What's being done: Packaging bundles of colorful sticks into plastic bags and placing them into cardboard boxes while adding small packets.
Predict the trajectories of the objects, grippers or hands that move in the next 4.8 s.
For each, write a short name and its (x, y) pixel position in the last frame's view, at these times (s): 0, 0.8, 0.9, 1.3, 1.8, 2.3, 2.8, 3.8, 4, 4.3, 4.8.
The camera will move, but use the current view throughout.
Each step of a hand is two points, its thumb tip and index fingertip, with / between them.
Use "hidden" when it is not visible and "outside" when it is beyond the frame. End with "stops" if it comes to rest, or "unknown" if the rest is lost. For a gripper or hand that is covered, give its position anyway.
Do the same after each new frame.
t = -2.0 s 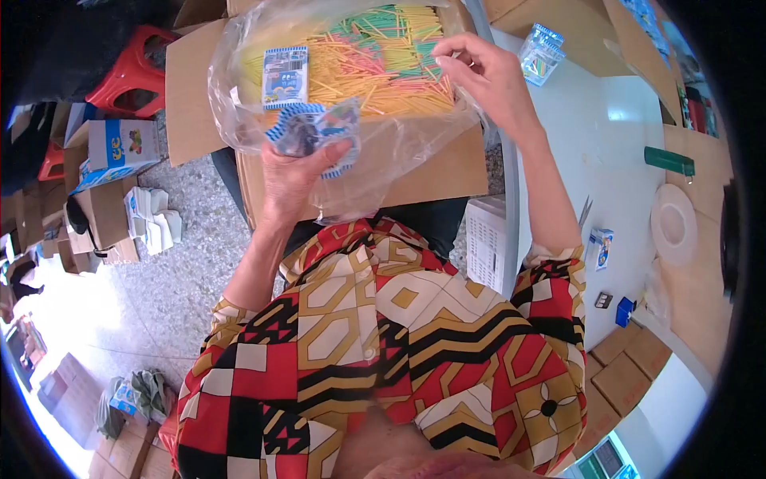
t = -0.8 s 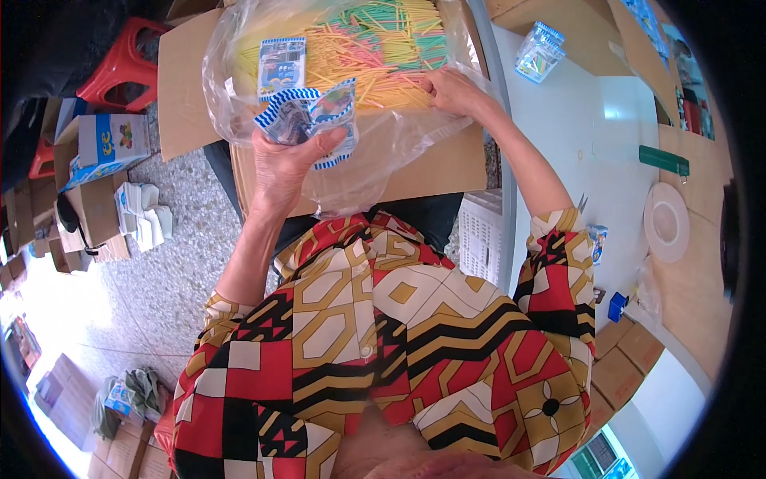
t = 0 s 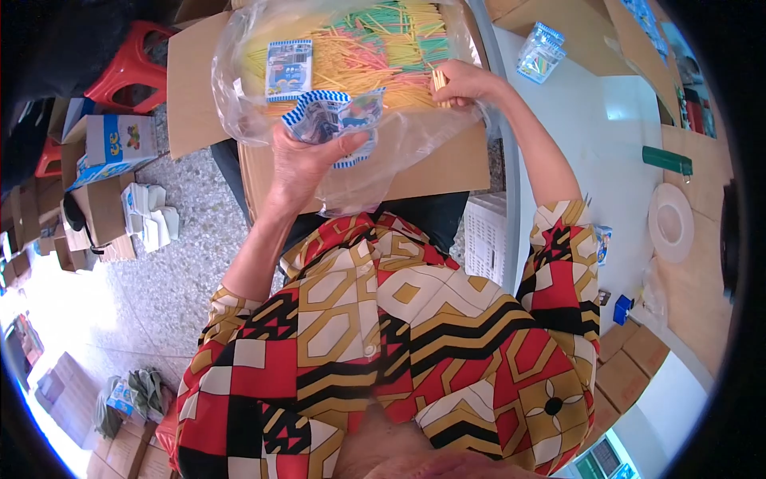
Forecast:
stack of blue-striped plastic bags: (314, 119) (342, 104) (342, 102) (338, 96) (336, 87) (330, 88) (339, 92) (329, 89) stops
blue-striped plastic bag: (359, 122) (368, 119) (368, 117) (371, 115) (399, 96) (536, 62) (533, 62) (541, 60) stops
bundle of yellow sticks: (440, 86) (415, 74) (412, 75) (391, 85) (392, 78) (519, 65) (525, 67) hidden hidden hidden hidden
left hand: (362, 136)/(350, 111) (380, 124)/(371, 108) (381, 122)/(371, 106) (382, 117)/(370, 94) (392, 111)/(380, 75) (366, 95)/(358, 77) (362, 97)/(362, 81) (372, 102)/(373, 81) (370, 101)/(374, 80) (369, 103)/(369, 82) (369, 112)/(364, 83)
right hand: (434, 93)/(434, 92) (394, 97)/(394, 83) (392, 98)/(392, 84) (422, 67)/(400, 37) (428, 80)/(418, 69) (551, 71)/(549, 60) (554, 68)/(555, 61) (389, 77)/(394, 69) (388, 75)/(394, 68) (390, 81)/(401, 75) (396, 88)/(390, 66)

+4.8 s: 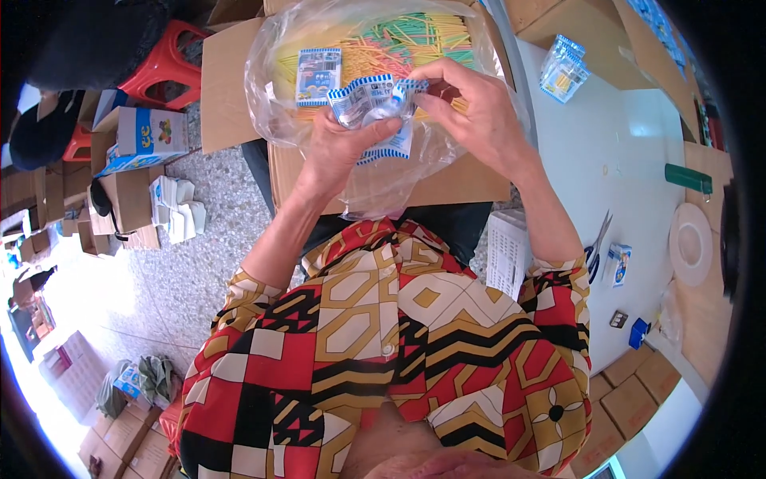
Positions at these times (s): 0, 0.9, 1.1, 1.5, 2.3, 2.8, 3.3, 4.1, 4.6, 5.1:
stack of blue-striped plastic bags: (357, 104) (357, 111) (356, 111) (363, 114) (370, 116) (365, 119) (297, 126) (312, 124) (324, 124) (326, 123)
blue-striped plastic bag: (396, 113) (398, 119) (396, 118) (401, 125) (402, 137) (413, 124) (343, 122) (363, 122) (373, 123) (374, 123)
left hand: (396, 124)/(392, 95) (400, 130)/(391, 100) (398, 129)/(390, 101) (399, 136)/(395, 110) (402, 133)/(398, 114) (395, 136)/(388, 113) (339, 136)/(321, 105) (356, 137)/(344, 109) (363, 136)/(350, 108) (364, 137)/(351, 109)
right hand: (421, 101)/(415, 80) (436, 114)/(429, 89) (428, 119)/(428, 104) (423, 125)/(418, 105) (416, 132)/(409, 119) (468, 101)/(468, 93) (468, 107)/(469, 99) (472, 106)/(472, 99) (468, 114)/(471, 111) (470, 112)/(466, 107)

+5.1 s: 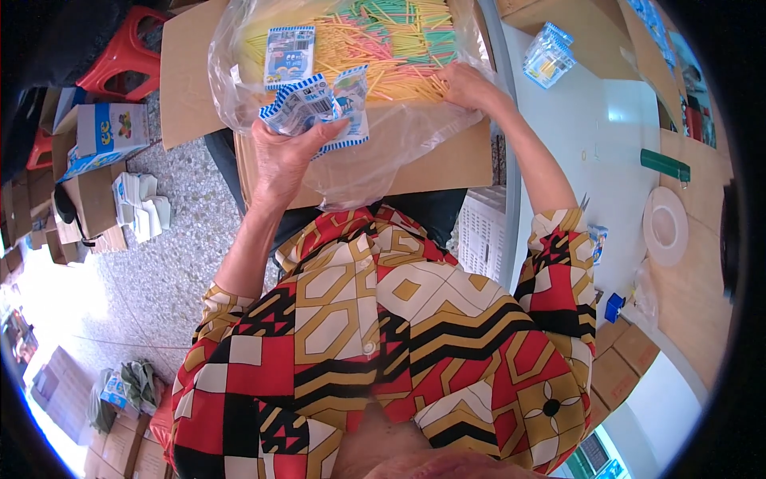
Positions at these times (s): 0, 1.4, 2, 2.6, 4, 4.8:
stack of blue-striped plastic bags: (297, 107) (350, 84) (347, 77) (343, 75) (339, 85) (352, 90)
blue-striped plastic bag: (349, 105) (395, 94) (396, 92) (393, 86) (550, 63) (536, 60)
bundle of yellow sticks: (442, 84) (433, 55) (416, 71) (409, 52) (546, 66) (534, 66)
left hand: (339, 121)/(324, 90) (381, 101)/(375, 81) (381, 95)/(376, 72) (378, 97)/(366, 66) (360, 80)/(355, 63) (370, 84)/(367, 71)
right hand: (445, 92)/(441, 87) (418, 71)/(412, 59) (432, 74)/(408, 54) (426, 93)/(404, 83) (574, 73)/(572, 61) (561, 69)/(559, 63)

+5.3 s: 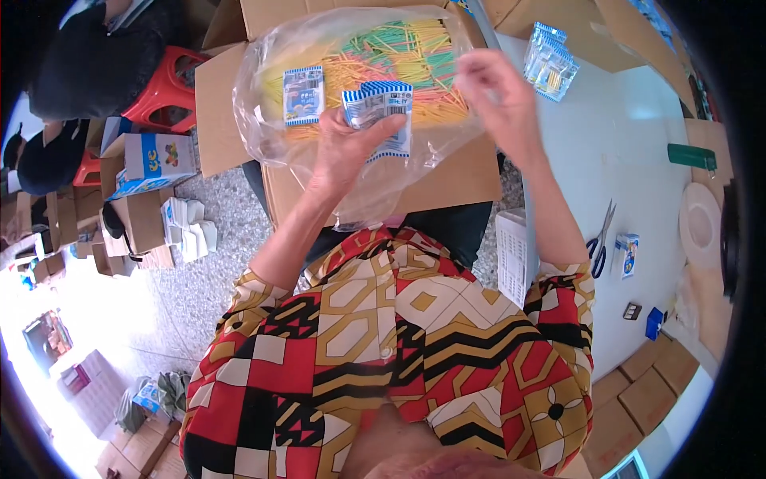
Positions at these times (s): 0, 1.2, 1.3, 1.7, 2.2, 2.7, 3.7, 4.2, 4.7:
stack of blue-striped plastic bags: (378, 113) (348, 114) (349, 115) (347, 115) (345, 130) (309, 143) (312, 138) (315, 137) (332, 135)
blue-striped plastic bag: hidden (378, 124) (378, 125) (376, 121) (373, 135) (347, 142) (354, 139) (356, 139) (375, 138)
left hand: (396, 121)/(392, 106) (379, 129)/(374, 107) (380, 130)/(373, 107) (380, 129)/(371, 107) (373, 146)/(369, 124) (349, 150)/(339, 128) (355, 147)/(343, 122) (357, 148)/(347, 122) (372, 148)/(363, 125)
right hand: (463, 79)/(464, 62) (410, 130)/(395, 106) (409, 130)/(396, 108) (399, 127)/(399, 112) (389, 140)/(384, 131) (444, 78)/(435, 68) (461, 116)/(461, 111) (464, 108)/(462, 104) (451, 113)/(449, 111)

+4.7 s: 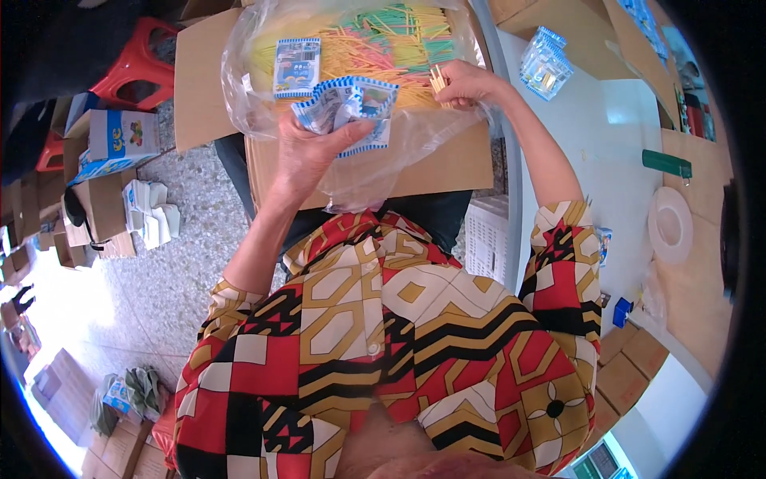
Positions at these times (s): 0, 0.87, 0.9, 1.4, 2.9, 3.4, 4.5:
stack of blue-striped plastic bags: (323, 108) (359, 100) (358, 100) (350, 95) (348, 86) (350, 104) (374, 103)
blue-striped plastic bag: (371, 115) (390, 100) (390, 100) (385, 100) (425, 82) (548, 116) (549, 78)
bundle of yellow sticks: (439, 84) (419, 51) (418, 51) (396, 83) (425, 91) (542, 120) hidden
left hand: (367, 125)/(359, 100) (374, 112)/(371, 98) (374, 112)/(371, 98) (380, 109)/(374, 91) (361, 81)/(366, 72) (348, 86)/(356, 83) (384, 97)/(386, 92)
right hand: (439, 97)/(437, 96) (399, 73)/(395, 63) (399, 72)/(395, 62) (398, 72)/(391, 64) (473, 71)/(454, 68) (568, 117)/(562, 110) (397, 133)/(403, 121)

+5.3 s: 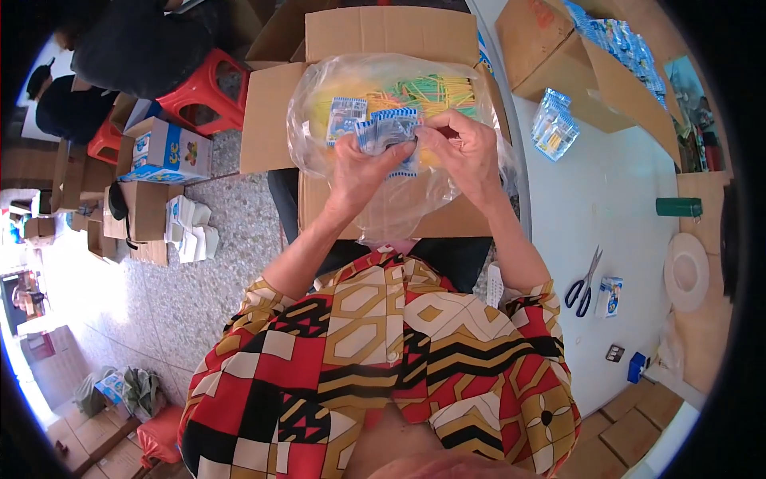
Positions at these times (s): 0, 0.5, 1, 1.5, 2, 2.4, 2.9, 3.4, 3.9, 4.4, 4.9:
stack of blue-striped plastic bags: (388, 135) (386, 135) (385, 185) (407, 196) (421, 189) (413, 187) (401, 172) (364, 156) (365, 158) (369, 160) (383, 160)
blue-striped plastic bag: hidden hidden (403, 197) (415, 208) (436, 202) (437, 193) (425, 178) (396, 159) (396, 160) (401, 163) (418, 163)
bundle of yellow and green sticks: hidden hidden hidden hidden hidden hidden hidden hidden hidden (467, 100) (467, 146)
left hand: (408, 146)/(406, 132) (404, 150)/(398, 135) (404, 197)/(401, 182) (412, 210)/(409, 199) (428, 206)/(421, 193) (429, 209)/(426, 197) (419, 189)/(417, 171) (393, 169)/(388, 151) (394, 173)/(388, 153) (395, 175)/(392, 155) (408, 176)/(405, 157)
right hand: (418, 139)/(423, 127) (417, 149)/(422, 134) (424, 187)/(427, 181) (436, 216)/(437, 211) (451, 206)/(456, 199) (446, 196)/(450, 184) (432, 180)/(435, 167) (472, 106)/(466, 96) (471, 100)/(462, 91) (470, 99)/(465, 93) (468, 156)/(469, 153)

